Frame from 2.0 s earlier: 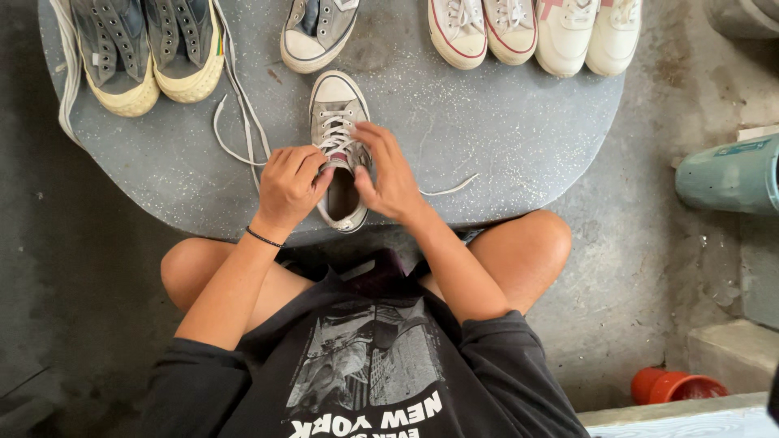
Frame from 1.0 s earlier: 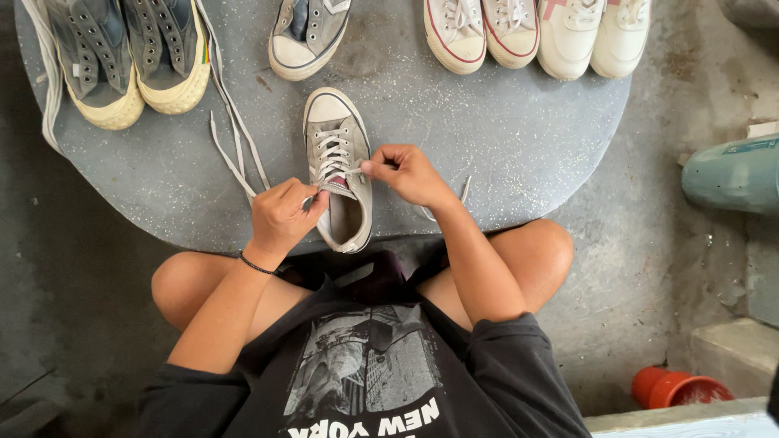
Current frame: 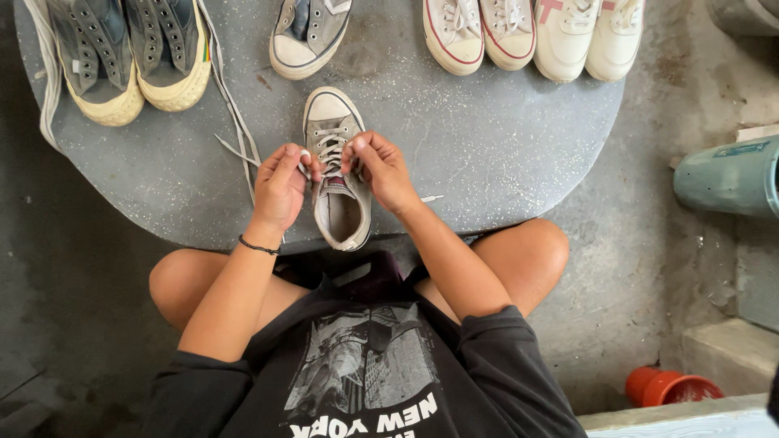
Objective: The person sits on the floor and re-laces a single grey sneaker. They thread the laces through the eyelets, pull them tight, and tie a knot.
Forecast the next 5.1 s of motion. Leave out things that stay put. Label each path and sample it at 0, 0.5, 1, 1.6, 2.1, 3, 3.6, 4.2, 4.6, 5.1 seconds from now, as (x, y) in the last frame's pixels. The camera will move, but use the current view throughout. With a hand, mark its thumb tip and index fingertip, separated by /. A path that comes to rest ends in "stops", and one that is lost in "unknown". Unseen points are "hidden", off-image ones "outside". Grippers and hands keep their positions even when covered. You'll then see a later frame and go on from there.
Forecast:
left hand: (291, 149)/(303, 165) (296, 161)/(278, 150) (321, 186)/(318, 183) (313, 172)/(319, 174) (297, 149)/(309, 151) (300, 147)/(311, 144) (308, 142)/(315, 135) (312, 144)/(312, 129) (320, 154)/(329, 141) (316, 149)/(327, 149)
right hand: (362, 141)/(357, 153) (373, 169)/(368, 152) (353, 176)/(357, 168) (352, 150)/(353, 168) (347, 146)/(336, 151) (346, 145)/(340, 150) (346, 140)/(335, 141) (341, 151)/(333, 131) (332, 154)/(342, 136) (340, 154)/(346, 135)

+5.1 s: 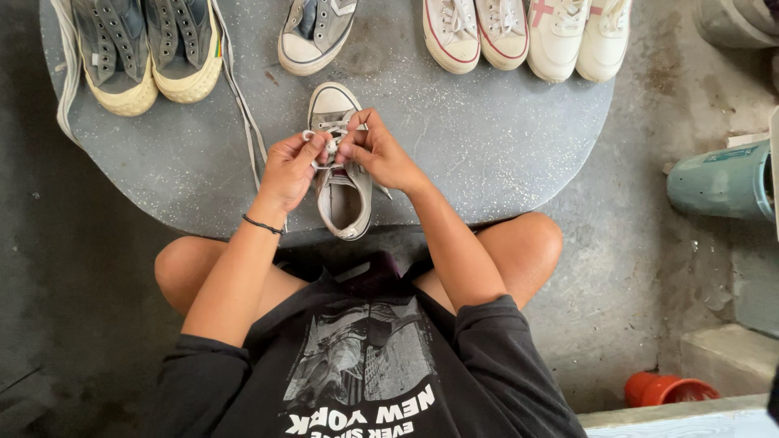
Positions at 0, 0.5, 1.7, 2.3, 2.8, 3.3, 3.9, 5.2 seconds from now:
grey low-top sneaker with white laces: (340, 163) (341, 163) (342, 158) (339, 157) (335, 155) (346, 174) (346, 163) (329, 143)
left hand: (321, 140)/(331, 140) (326, 152)/(331, 143) (283, 186)/(281, 186) (326, 194)/(315, 152) (318, 187)/(314, 170) (332, 212)/(333, 200) (333, 143)/(331, 156) (335, 120)/(316, 123)
right hand: (343, 147)/(349, 129) (346, 148)/(331, 127) (393, 138)/(392, 136) (356, 195)/(368, 167) (349, 183)/(340, 160) (340, 182)/(350, 183) (389, 185)/(382, 133) (335, 205)/(372, 143)

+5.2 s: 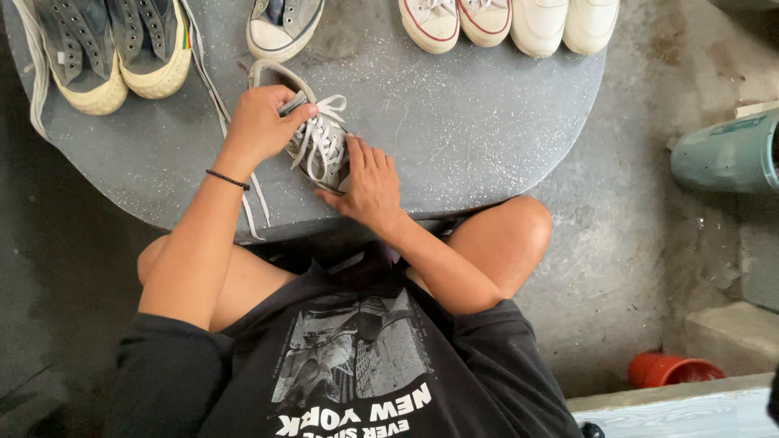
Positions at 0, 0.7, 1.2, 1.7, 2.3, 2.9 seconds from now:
grey low-top sneaker with white laces: (309, 134) (307, 147) (240, 79) outside outside outside
left hand: (313, 109)/(295, 114) (311, 114)/(280, 127) (236, 81)/(213, 61) outside outside outside
right hand: (320, 197)/(353, 131) (361, 162)/(379, 132) (363, 166)/(377, 138) (360, 171)/(368, 139) (360, 166)/(368, 135) (359, 164)/(367, 130)

